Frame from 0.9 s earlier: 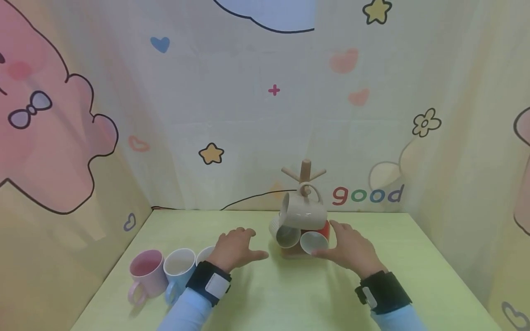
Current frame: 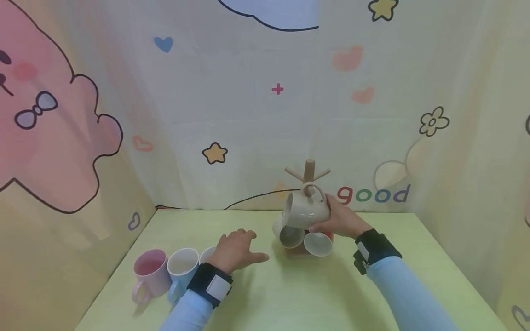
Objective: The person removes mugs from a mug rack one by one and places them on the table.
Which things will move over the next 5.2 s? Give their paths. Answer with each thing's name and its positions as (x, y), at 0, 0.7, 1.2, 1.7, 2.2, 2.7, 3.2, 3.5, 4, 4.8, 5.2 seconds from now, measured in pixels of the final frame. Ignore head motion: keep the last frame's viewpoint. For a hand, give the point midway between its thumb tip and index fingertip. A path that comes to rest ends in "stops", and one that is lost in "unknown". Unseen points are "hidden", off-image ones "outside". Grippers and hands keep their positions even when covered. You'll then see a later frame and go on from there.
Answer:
beige mug: (306, 211) (306, 210) (307, 211) (307, 212) (305, 219) (302, 227) (299, 230) (296, 228) (288, 230) (283, 240) (283, 242)
left hand: (265, 243) (264, 243) (265, 244) (266, 243) (268, 238) (271, 236) (276, 235) (279, 232) (279, 225) stops
right hand: (316, 208) (314, 212) (314, 210) (315, 211) (314, 219) (312, 226) (308, 229) (306, 228) (300, 231) (293, 243) (293, 245)

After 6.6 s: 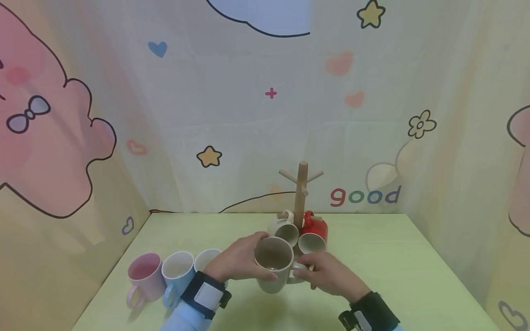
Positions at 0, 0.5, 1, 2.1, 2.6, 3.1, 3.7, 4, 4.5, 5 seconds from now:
beige mug: (273, 264) (275, 267) (274, 265) (261, 254) (248, 260) (243, 264) (243, 265) (248, 265) stops
left hand: (279, 252) (280, 254) (273, 247) (235, 248) (229, 246) (226, 246) (231, 245) (242, 243) (253, 246) (257, 248)
right hand: (295, 268) (296, 270) (295, 267) (265, 269) (249, 276) (244, 279) (243, 284) (250, 279) (293, 250) (314, 238)

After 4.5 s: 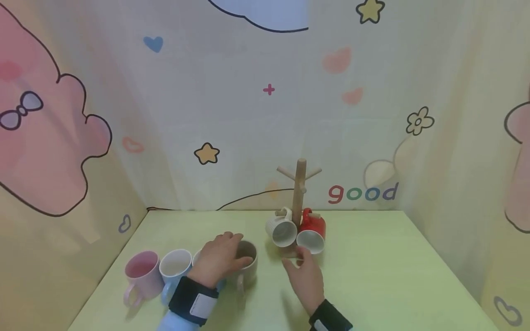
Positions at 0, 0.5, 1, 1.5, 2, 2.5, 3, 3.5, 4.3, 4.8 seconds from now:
red mug: (311, 233) (311, 233) (311, 231) (310, 231) (310, 230) (311, 231) (315, 230) (322, 228) (333, 232) (342, 242)
left hand: (251, 244) (255, 246) (256, 247) (255, 247) (255, 248) (255, 249) (256, 248) (259, 248) (262, 247) (263, 248)
right hand: (291, 247) (312, 236) (311, 233) (308, 232) (308, 230) (309, 231) (313, 229) (321, 229) (333, 235) (344, 242)

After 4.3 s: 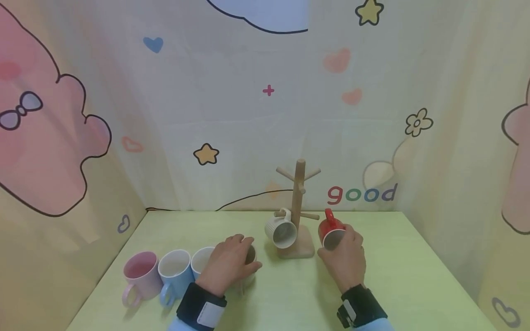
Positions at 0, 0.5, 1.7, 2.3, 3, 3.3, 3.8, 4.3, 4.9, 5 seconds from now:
red mug: (332, 233) (341, 243) (307, 281) (299, 295) (298, 298) (299, 298) (300, 297) (299, 285) (294, 269) (292, 266)
left hand: (261, 248) (262, 249) (285, 258) (285, 276) (289, 288) (289, 288) (288, 289) (286, 285) (284, 275) (284, 274)
right hand: (332, 235) (342, 243) (314, 276) (304, 290) (303, 292) (304, 290) (303, 286) (307, 272) (324, 261) (324, 261)

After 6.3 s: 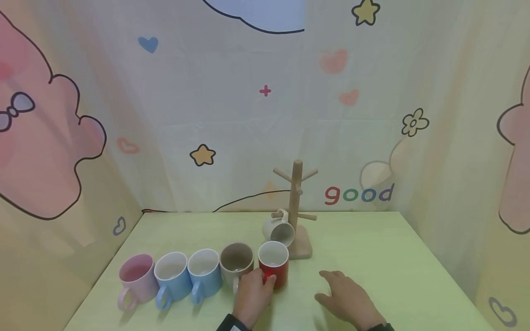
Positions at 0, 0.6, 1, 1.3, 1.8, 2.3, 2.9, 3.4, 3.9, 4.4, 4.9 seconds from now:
white ribbed mug: (279, 230) (279, 230) (279, 230) (279, 230) (279, 230) (279, 230) (279, 230) (271, 230) (271, 231) (279, 234) (292, 241)
wooden mug rack: (294, 204) (294, 204) (294, 204) (294, 204) (294, 204) (294, 204) (294, 204) (294, 204) (295, 203) (299, 204) (305, 205)
left hand: (275, 273) (273, 275) (276, 278) (276, 280) (264, 264) (248, 248) (247, 247) (246, 248) (246, 248) (248, 248) (250, 249)
right hand: (319, 277) (318, 277) (318, 277) (317, 276) (317, 265) (311, 242) (288, 221) (273, 215) (275, 216) (281, 224) (293, 225)

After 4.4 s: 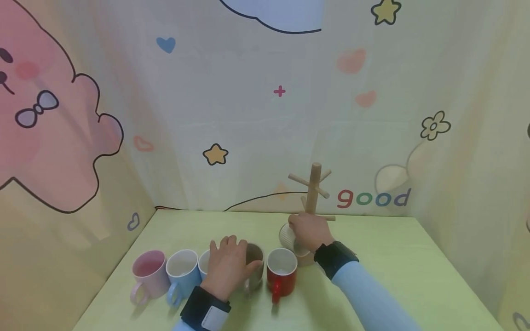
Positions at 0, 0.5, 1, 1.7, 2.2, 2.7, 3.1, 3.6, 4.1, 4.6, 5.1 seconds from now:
white ribbed mug: (290, 236) (303, 243) (317, 244) (320, 244) (322, 243) (322, 243) (322, 243) (322, 243) (321, 243) (323, 244) (326, 246)
right hand: (292, 226) (305, 227) (316, 228) (318, 225) (328, 227) (332, 231) (329, 230) (324, 230) (324, 231) (325, 232) (328, 235)

